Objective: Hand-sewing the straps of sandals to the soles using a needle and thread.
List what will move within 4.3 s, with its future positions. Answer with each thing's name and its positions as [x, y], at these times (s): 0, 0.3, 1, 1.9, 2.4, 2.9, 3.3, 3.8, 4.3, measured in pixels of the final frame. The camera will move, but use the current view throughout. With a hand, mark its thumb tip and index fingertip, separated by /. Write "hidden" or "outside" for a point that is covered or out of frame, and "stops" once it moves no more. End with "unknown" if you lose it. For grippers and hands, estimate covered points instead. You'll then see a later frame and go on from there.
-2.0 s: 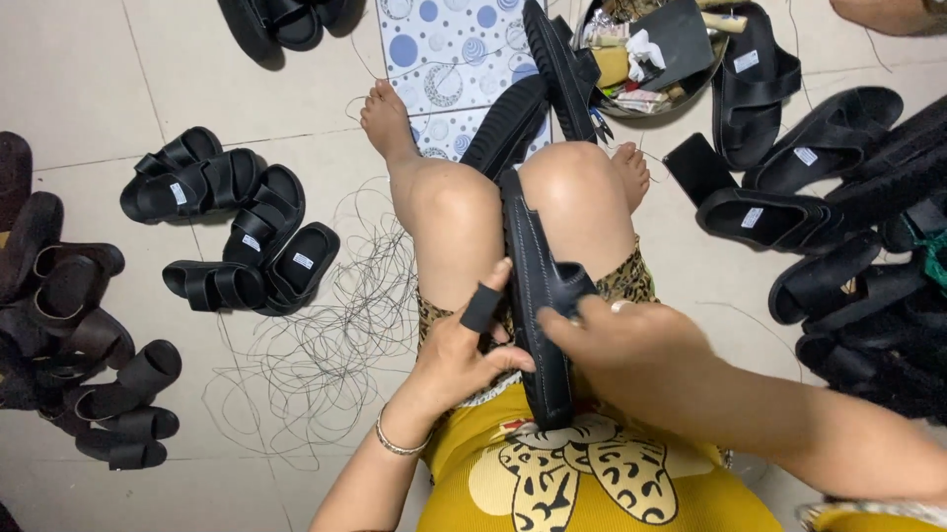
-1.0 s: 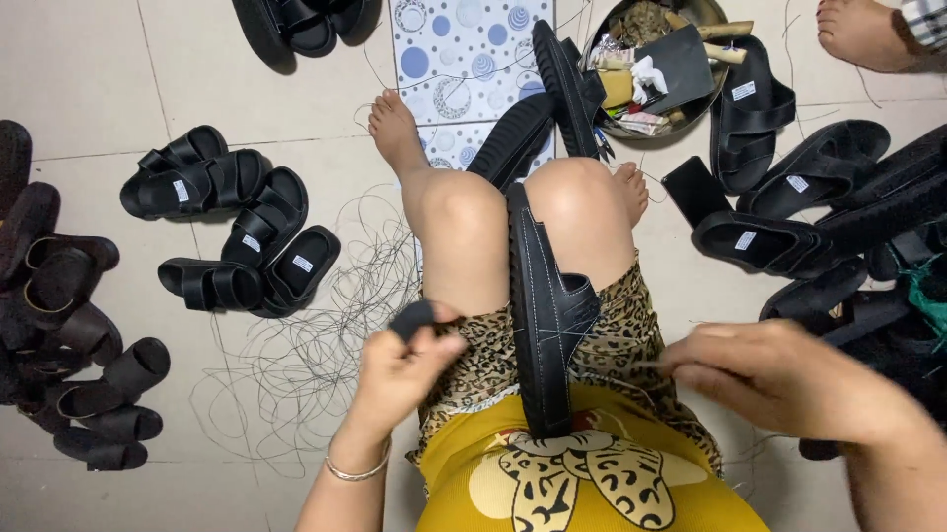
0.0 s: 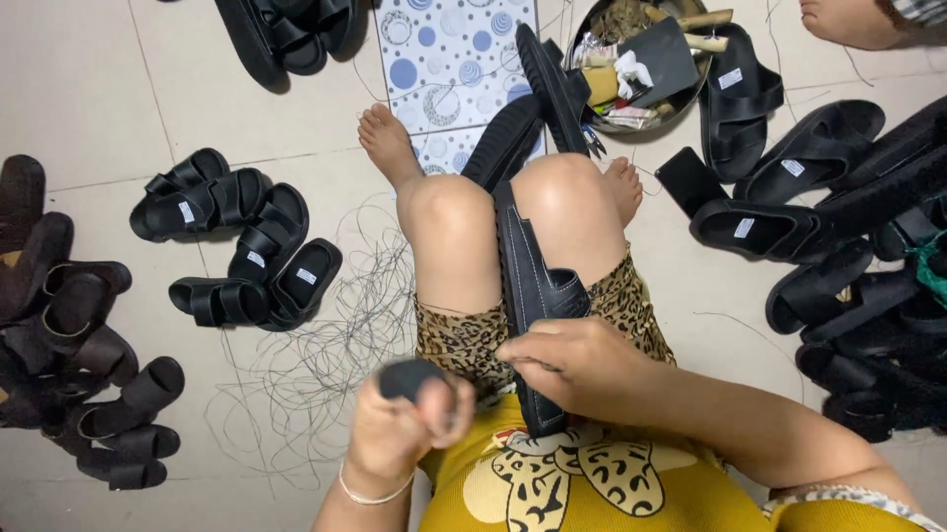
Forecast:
wooden-handled sewing awl: [550, 366] [906, 150] hidden [578, 332] [552, 327] [667, 305] [603, 332] [575, 361] [585, 334]
long dark sewing thread: [481, 362] [568, 303] [463, 291] [505, 330] [500, 331] [576, 312] [482, 309] [535, 346] [527, 339]
left hand: [434, 412]/[450, 399] [472, 359]/[476, 375] [373, 186]/[405, 187] [531, 379]/[507, 264] [524, 362]/[487, 291] [496, 343]/[494, 335] [450, 319]/[432, 320] [525, 396]/[514, 407] [485, 469]/[473, 468]
right hand: [532, 357]/[502, 344] [856, 133]/[857, 121] [595, 343]/[619, 382] [604, 356]/[557, 324] [556, 334]/[543, 309] [668, 347]/[615, 292] [572, 341]/[571, 339] [557, 341]/[537, 343] [581, 322]/[560, 317]

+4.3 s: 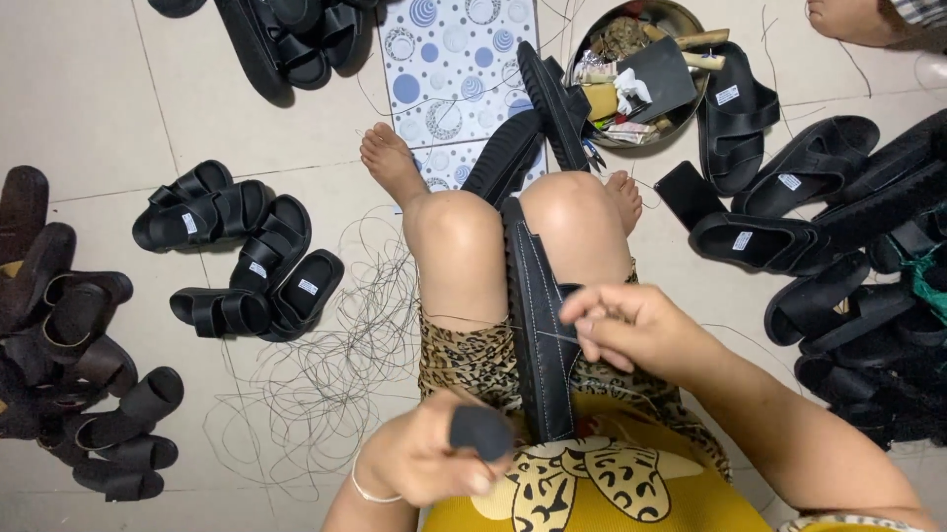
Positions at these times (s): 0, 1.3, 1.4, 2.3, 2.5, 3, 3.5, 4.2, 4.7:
wooden-handled sewing awl: [589, 344] hidden hidden [576, 326] [576, 324] [573, 316] [693, 340] [596, 328] [844, 164]
long dark sewing thread: [533, 347] [483, 280] [472, 296] [607, 283] [611, 277] [508, 318] [576, 331] [557, 347] [591, 300]
left hand: [492, 475]/[480, 474] [397, 198]/[427, 186] [364, 180]/[402, 181] [528, 375]/[512, 265] [536, 368]/[508, 259] [493, 350]/[492, 349] [490, 323]/[486, 285] [553, 362]/[542, 365] [504, 352]/[481, 378]
right hand: [585, 332]/[564, 327] [604, 403]/[585, 407] [583, 349]/[582, 386] [601, 349]/[560, 320] [608, 364]/[559, 312] [564, 325]/[555, 298] [681, 359]/[638, 297] [571, 334]/[564, 348] [791, 154]/[799, 151]

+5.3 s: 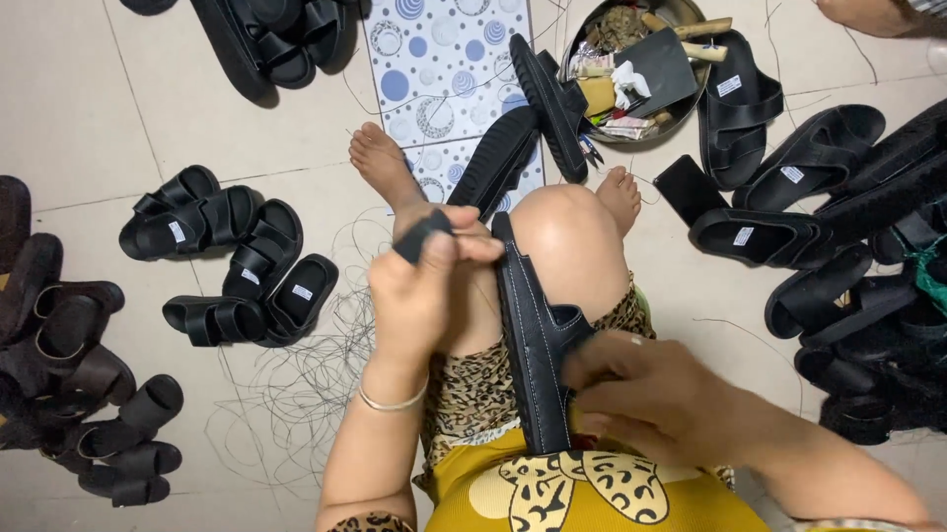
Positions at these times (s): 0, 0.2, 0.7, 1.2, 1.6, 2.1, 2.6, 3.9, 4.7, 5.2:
black sandal with white stitching: [536, 332] [536, 332] [534, 332] [536, 333] [530, 330] [538, 328] [529, 323] [524, 317] [516, 301] [515, 288]
wooden-handled sewing awl: [712, 241] [675, 268] [586, 331] [575, 330] [549, 314] [577, 313] [608, 316] [556, 320] [561, 316] [561, 309]
long dark sewing thread: [481, 318] [468, 304] [491, 337] [616, 280] [493, 319] [451, 329] [476, 314] [536, 307] [530, 310] [530, 301]
left hand: [449, 233]/[466, 215] [381, 205]/[422, 212] [486, 350]/[460, 270] [525, 385]/[505, 270] [537, 362]/[494, 260] [523, 340]/[512, 349] [425, 316]/[387, 275] [553, 387]/[511, 323] [488, 308]/[495, 305] [486, 299]/[492, 288]
right hand: [589, 421]/[584, 422] [601, 296]/[603, 366] [612, 363]/[559, 320] [614, 368]/[551, 317] [542, 322]/[532, 291] [590, 324]/[568, 293] [608, 339]/[607, 349] [555, 319]/[557, 311] [554, 312]/[557, 310] [557, 303]/[558, 302]

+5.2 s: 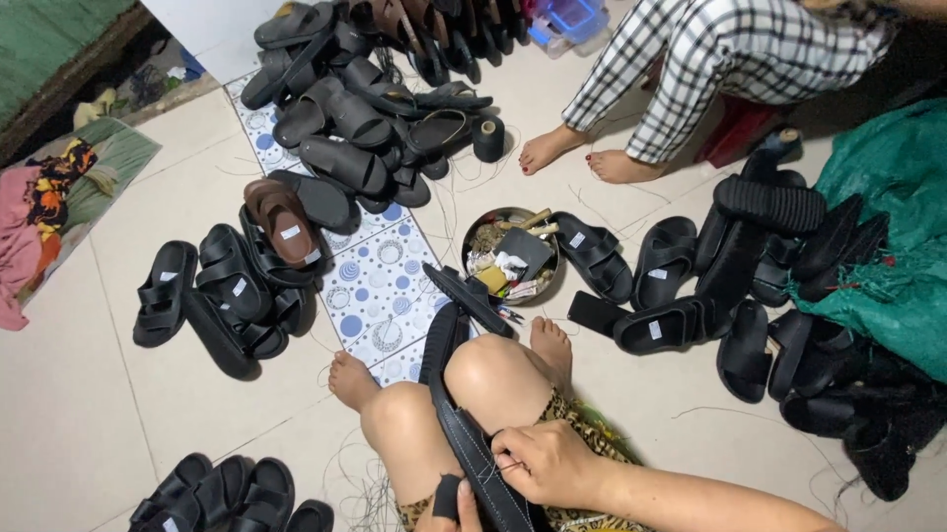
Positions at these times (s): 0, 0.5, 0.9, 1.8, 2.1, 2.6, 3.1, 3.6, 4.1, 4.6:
black sandal with white stitching: [476, 461] [477, 458] [476, 460] [486, 483] [486, 483] [495, 491] [489, 493] [465, 474] [465, 474] [477, 479]
wooden-handled sewing awl: [507, 458] [509, 454] [508, 451] [613, 416] hidden hidden hidden hidden [629, 372] [518, 477]
long dark sewing thread: [493, 468] [497, 462] [496, 463] [488, 450] [406, 485] [337, 435] [363, 452] [346, 450] [397, 476] [437, 380]
left hand: [461, 487]/[465, 475] [459, 481]/[465, 471] [456, 481]/[462, 469] outside [383, 439]/[385, 440] [289, 416]/[317, 397] [280, 420]/[306, 409] [289, 424]/[312, 419] [266, 497]/[263, 489] outside/[439, 437]
right hand: [504, 455]/[503, 453] [504, 451]/[503, 448] [502, 450]/[501, 447] [590, 412]/[572, 386] [562, 523]/[560, 515] [561, 507]/[558, 497] outside/[553, 526] [492, 510]/outside [595, 353]/[585, 310] [527, 493]/[491, 477]

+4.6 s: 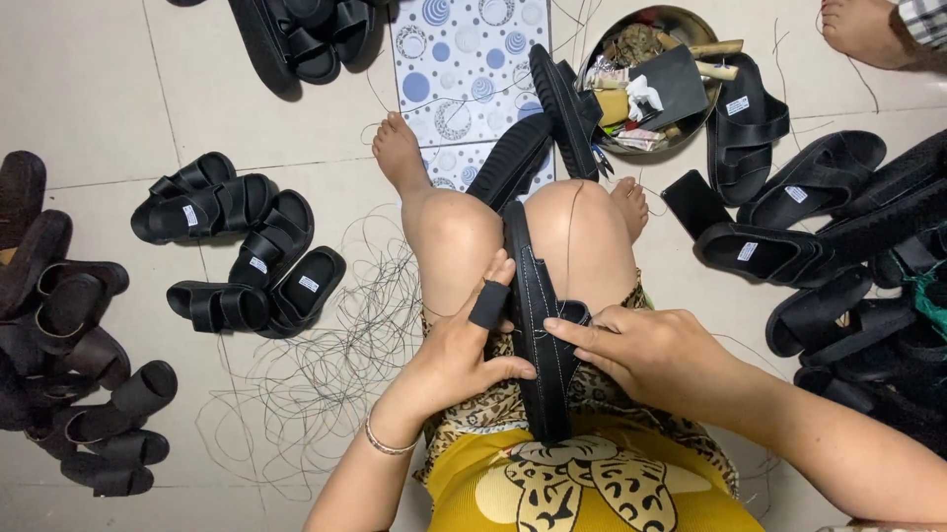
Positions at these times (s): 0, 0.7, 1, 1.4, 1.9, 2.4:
black sandal with white stitching: [540, 322] [530, 318] [526, 252] stops
wooden-handled sewing awl: [583, 335] [545, 314] [613, 299] [593, 275] stops
left hand: [531, 380]/[512, 264] [536, 365]/[494, 250] [515, 360]/[492, 282] [552, 416]/[581, 361] [527, 365]/[566, 344] [511, 358]/[548, 340]
right hand: [588, 355]/[556, 326] [538, 320]/[539, 304] [519, 384]/[517, 357] [520, 409]/[515, 414] [510, 425]/[528, 434] [505, 421]/[521, 425]

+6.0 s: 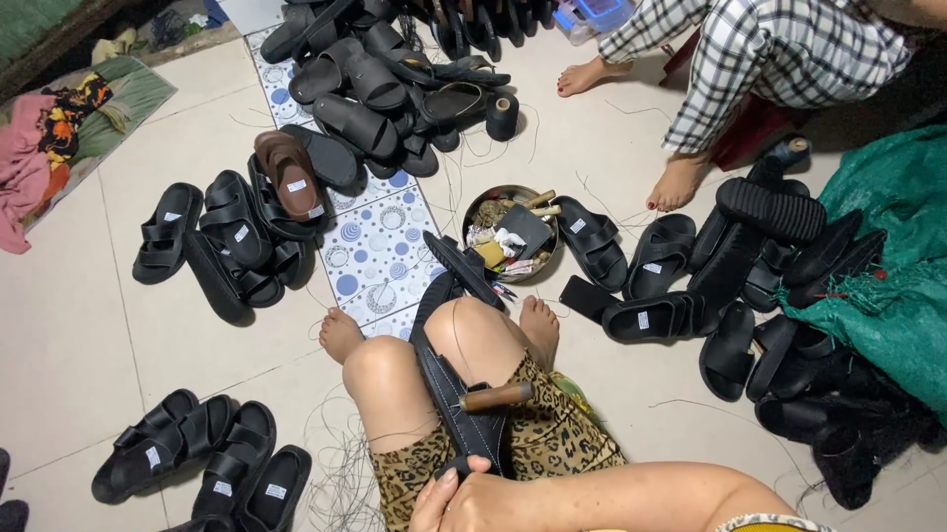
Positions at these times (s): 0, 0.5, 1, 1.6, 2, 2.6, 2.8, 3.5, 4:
black sandal with white stitching: [462, 406] [462, 406] [462, 406] [435, 451] [443, 440] [442, 435] [441, 436] [457, 442] [457, 442]
wooden-handled sewing awl: [496, 396] [496, 396] [496, 396] [444, 435] [462, 428] [456, 422] [475, 421] [537, 417] [487, 414]
long dark sewing thread: [456, 340] [456, 340] [456, 340] [393, 463] [391, 435] [399, 433] [388, 435] [421, 432] [402, 430]

